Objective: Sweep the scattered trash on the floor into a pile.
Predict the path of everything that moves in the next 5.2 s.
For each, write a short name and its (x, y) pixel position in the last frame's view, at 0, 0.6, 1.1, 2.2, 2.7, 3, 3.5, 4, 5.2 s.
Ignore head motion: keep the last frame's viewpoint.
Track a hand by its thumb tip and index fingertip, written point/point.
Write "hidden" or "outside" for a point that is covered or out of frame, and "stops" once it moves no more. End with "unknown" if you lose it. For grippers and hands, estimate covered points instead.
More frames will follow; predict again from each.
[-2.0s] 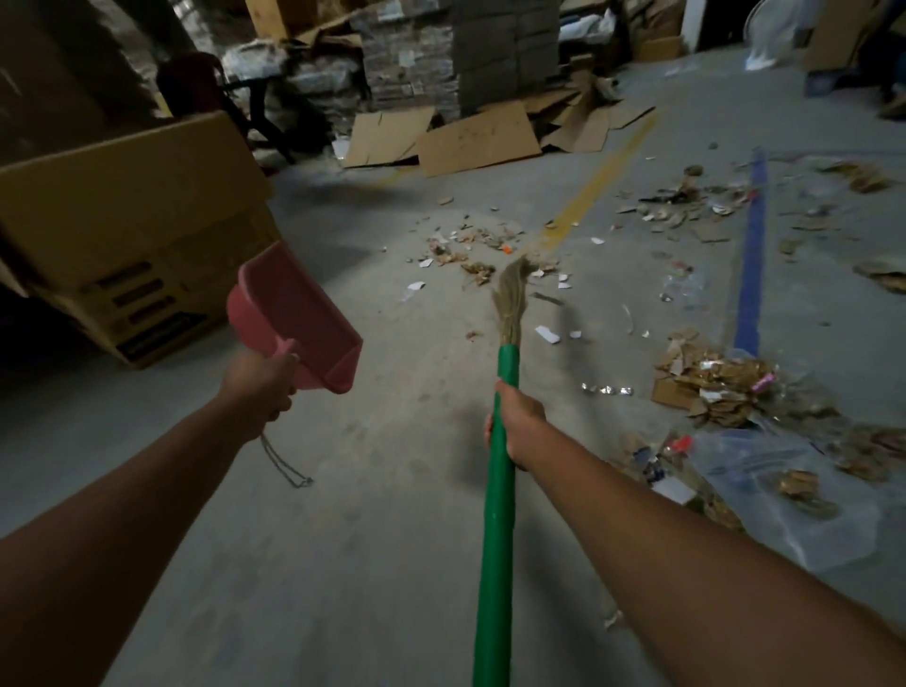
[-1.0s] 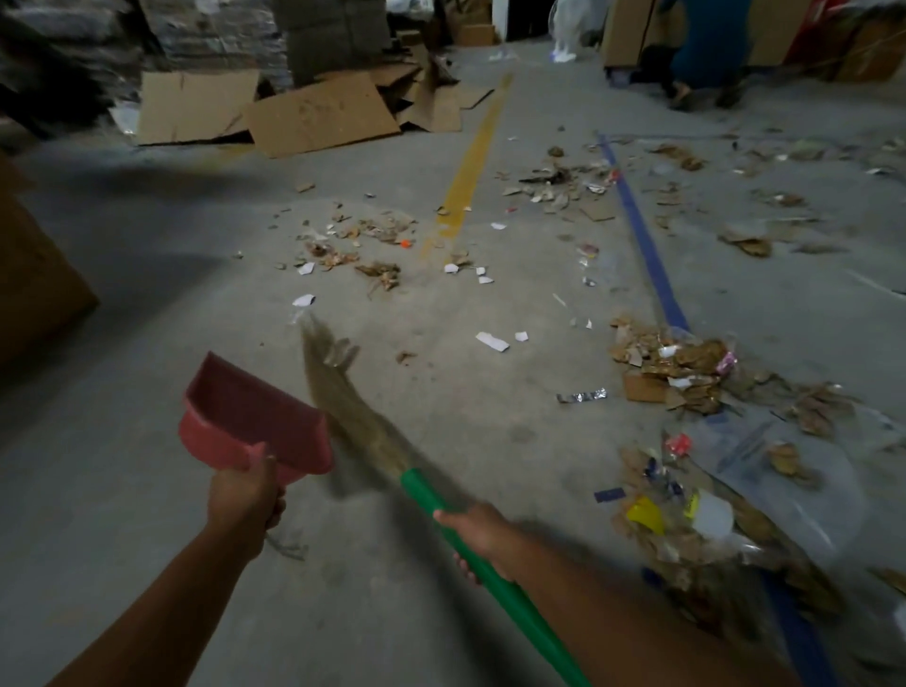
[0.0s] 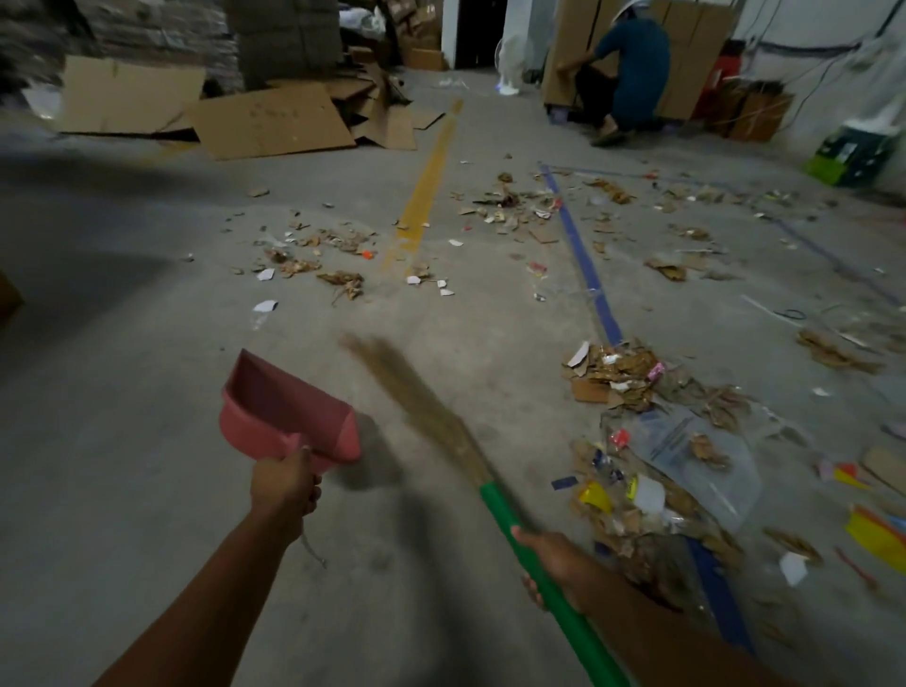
grass broom with green handle: (495, 503) (451, 379) (281, 364) (311, 400) (375, 388) (360, 356) (112, 467) (243, 415) (450, 375)
pink plastic dustpan: (289, 414) (188, 374) (95, 324) (137, 355) (134, 376) (93, 356) outside outside (346, 285)
left hand: (303, 441)/(314, 463) (209, 418)/(219, 434) (109, 356)/(121, 379) (137, 373)/(143, 375) (132, 387)/(135, 394) (88, 372)/(95, 382) outside outside (344, 298)/(342, 313)
right hand: (510, 533)/(519, 570) (442, 380)/(440, 411) (274, 368)/(276, 397) (323, 417)/(333, 436) (376, 403)/(378, 426) (355, 364)/(353, 383) (123, 472)/(146, 488) (248, 434)/(253, 455) (462, 388)/(465, 406)

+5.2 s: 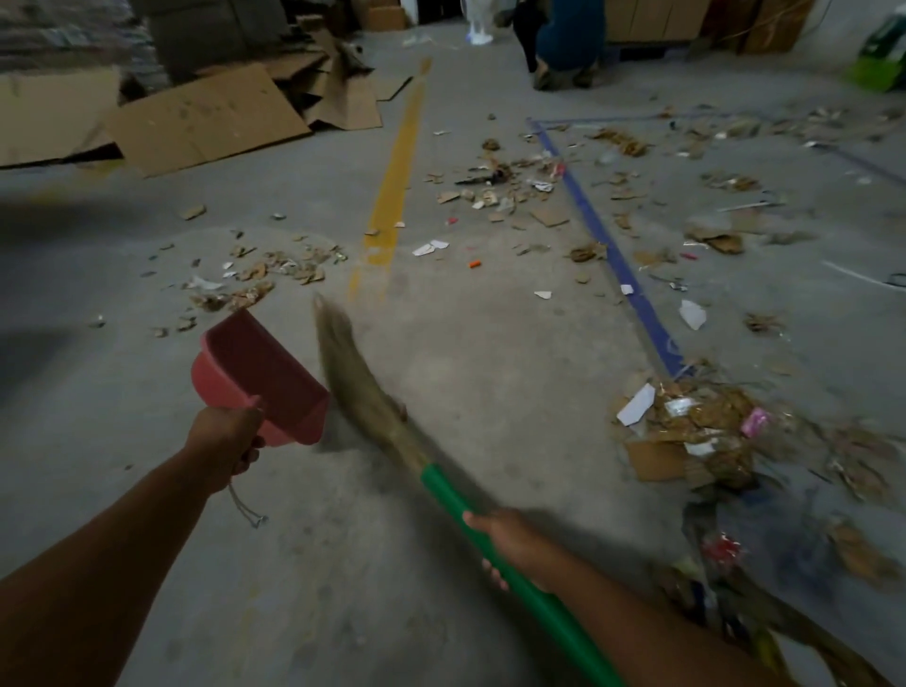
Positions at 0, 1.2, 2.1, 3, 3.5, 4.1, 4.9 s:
grass broom with green handle: (446, 493) (318, 329) (133, 289) (259, 340) (292, 291) (305, 315) (264, 238)
pink plastic dustpan: (260, 381) (31, 279) outside (35, 302) (98, 268) (65, 293) (63, 221)
cardboard and paper scraps: (262, 275) (262, 275) (262, 275) (276, 268) (450, 183) (488, 185) (488, 185)
left hand: (261, 402)/(259, 428) (55, 301)/(61, 325) outside (41, 324)/(41, 337) (108, 288)/(112, 303) (79, 312)/(92, 332) (100, 248)/(106, 257)
right hand: (467, 514)/(476, 545) (303, 342)/(317, 364) (123, 292)/(135, 318) (258, 362)/(257, 375) (285, 307)/(278, 323) (303, 320)/(295, 331) (266, 239)/(256, 262)

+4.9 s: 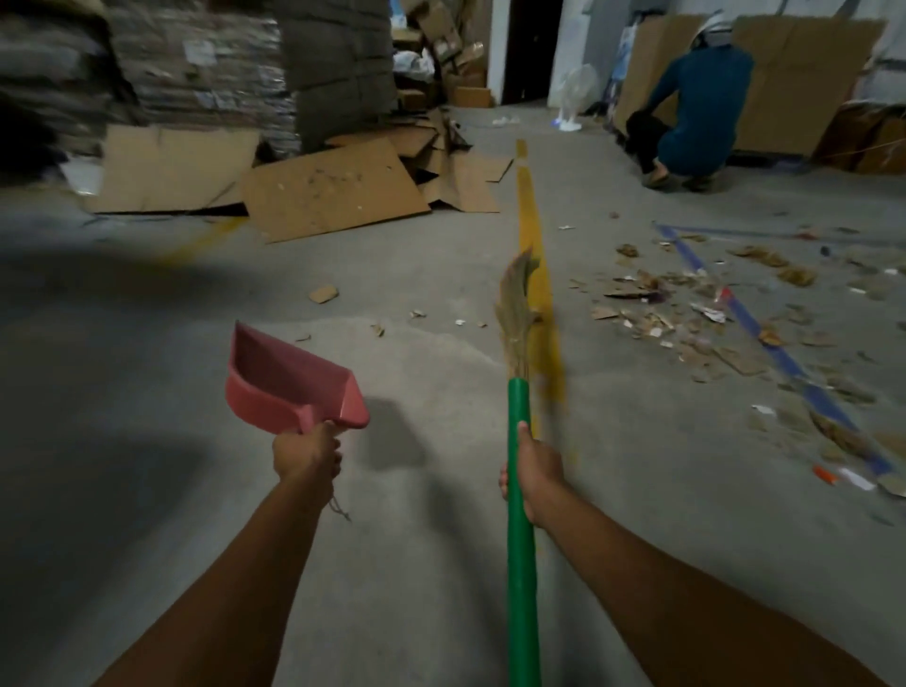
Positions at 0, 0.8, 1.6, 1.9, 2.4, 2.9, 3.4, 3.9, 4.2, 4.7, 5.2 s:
grass broom with green handle: (520, 422) (309, 451) (567, 377) (466, 355) (548, 343) (369, 321) (427, 338) (465, 287) (480, 302) (656, 319) (661, 303)
pink plastic dustpan: (293, 384) (144, 361) (373, 306) (353, 305) (356, 292) (245, 307) (256, 301) (345, 211) (402, 210) (534, 231) (561, 231)
cardboard and paper scraps: (687, 323) (687, 323) (687, 323) (687, 323) (672, 312) (651, 282) (651, 282) (651, 282) (651, 282) (713, 317) (756, 311)
left hand: (329, 422)/(331, 432) (164, 409)/(169, 423) (382, 326)/(386, 341) (373, 328)/(375, 347) (383, 308)/(381, 323) (285, 335)/(283, 342) (275, 338)/(270, 333) (348, 229)/(346, 242) (403, 226)/(403, 236) (533, 243)/(533, 249) (564, 246)/(560, 249)
right hand: (522, 424)/(507, 453) (316, 465)/(325, 480) (553, 376)/(539, 403) (465, 364)/(466, 381) (542, 342)/(534, 347) (371, 328)/(374, 339) (416, 338)/(414, 357) (460, 286)/(455, 305) (482, 311)/(484, 323) (646, 323)/(643, 332) (654, 311)/(650, 323)

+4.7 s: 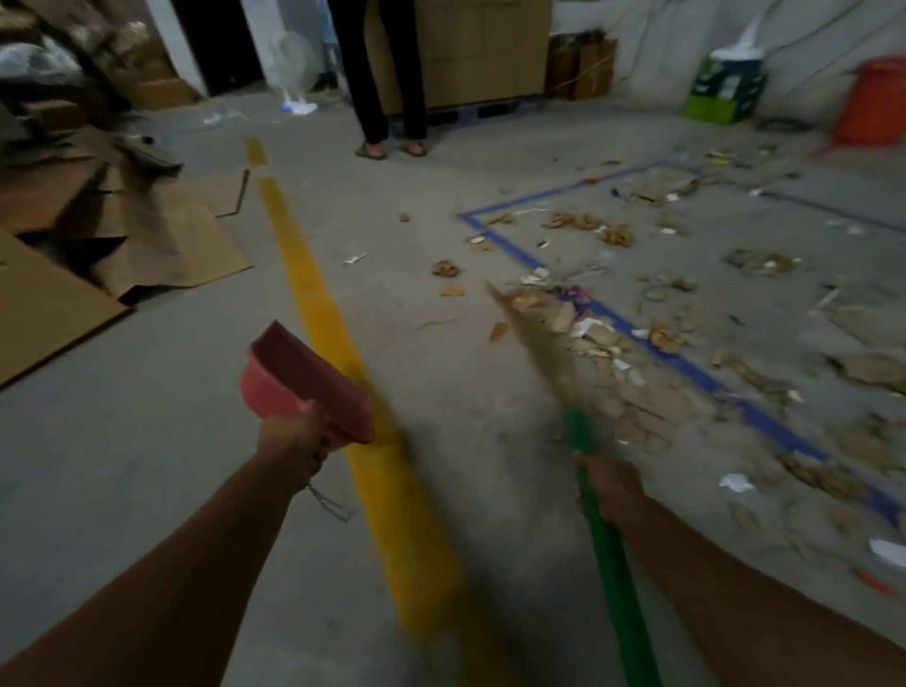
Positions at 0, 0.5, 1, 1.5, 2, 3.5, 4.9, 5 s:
grass broom with green handle: (583, 446) (587, 428) (718, 484) (703, 483) (848, 529) (392, 314) (462, 264) (453, 253)
pink plastic dustpan: (304, 388) (359, 362) (468, 357) (490, 348) (491, 349) (274, 232) (371, 217) (351, 214)
cardboard and paper scraps: (602, 347) (655, 333) (685, 339) (801, 355) (842, 374) (651, 267) stops
left hand: (314, 409)/(320, 432) (377, 385)/(375, 402) (479, 379)/(477, 389) (499, 371)/(498, 391) (503, 368)/(500, 394) (285, 256)/(287, 272) (380, 230)/(384, 250) (360, 226)/(362, 242)
right hand: (570, 458)/(576, 480) (584, 451)/(586, 474) (712, 487)/(717, 510) (717, 502)/(712, 526) (841, 539)/(822, 559) (386, 317)/(383, 341) (467, 277)/(466, 290) (455, 263)/(456, 278)

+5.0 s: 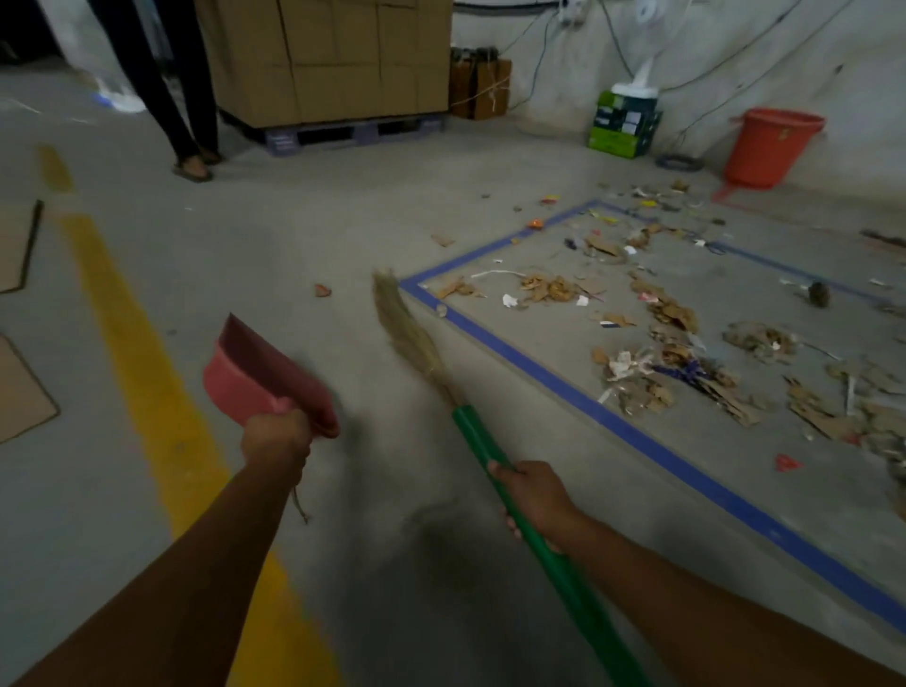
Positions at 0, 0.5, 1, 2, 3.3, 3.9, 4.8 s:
grass broom with green handle: (481, 442) (395, 414) (498, 414) (367, 379) (546, 298) (532, 317) (678, 373)
pink plastic dustpan: (268, 378) (158, 366) (208, 377) (225, 335) (414, 226) (465, 231) (563, 217)
cardboard and paper scraps: (679, 371) (679, 371) (679, 371) (679, 371) (679, 371) (679, 371) (704, 337)
left hand: (289, 396)/(299, 432) (213, 387)/(202, 423) (243, 414)/(248, 439) (242, 364)/(250, 386) (412, 240)/(410, 253) (464, 250)/(464, 252) (559, 238)/(564, 238)
right hand: (490, 464)/(498, 496) (402, 430)/(410, 458) (489, 427)/(492, 453) (368, 393)/(374, 401) (538, 302)/(536, 310) (539, 334)/(538, 346) (692, 393)/(685, 410)

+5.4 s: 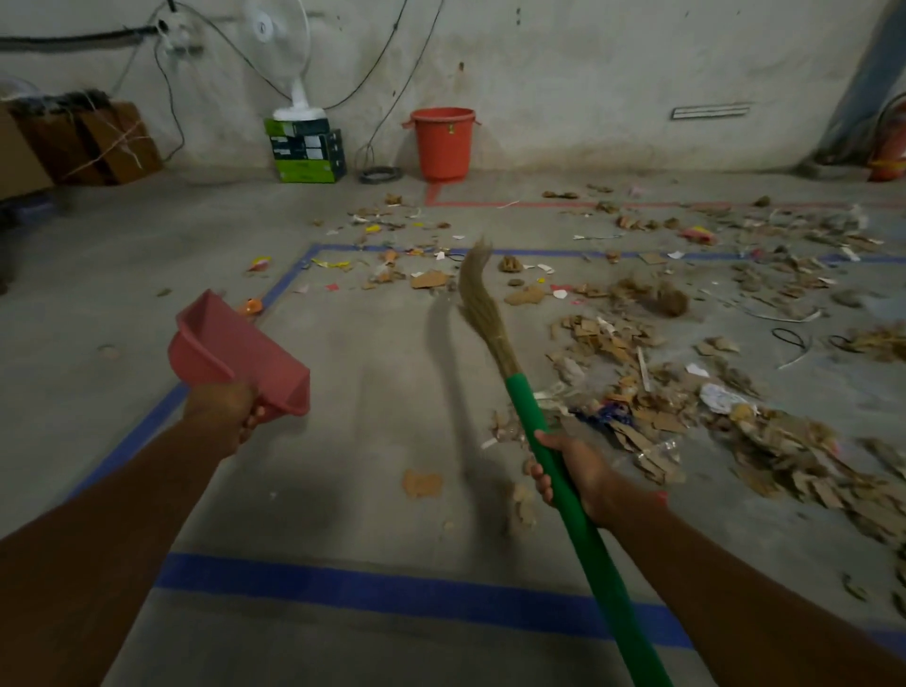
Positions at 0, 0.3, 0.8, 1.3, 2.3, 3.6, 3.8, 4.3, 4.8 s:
grass broom with green handle: (534, 422) (448, 425) (327, 320) (138, 324) (142, 385) (176, 356) (190, 331) (225, 339) (245, 275)
pink plastic dustpan: (238, 357) (181, 352) (41, 319) outside outside outside outside (34, 280) (64, 254)
cardboard and paper scraps: (623, 397) (575, 363) (575, 363) (575, 363) hidden hidden hidden hidden hidden
left hand: (252, 393)/(257, 400) (200, 395)/(205, 409) (81, 391)/(61, 391) outside outside outside outside (53, 306)/(49, 306) (113, 277)/(114, 284)
right hand: (534, 439)/(531, 457) (446, 442)/(450, 462) (320, 332)/(332, 354) (127, 321)/(136, 350) (131, 395)/(134, 413) (171, 365)/(168, 385) (185, 338)/(180, 361) (222, 352)/(221, 367) (240, 288)/(241, 304)

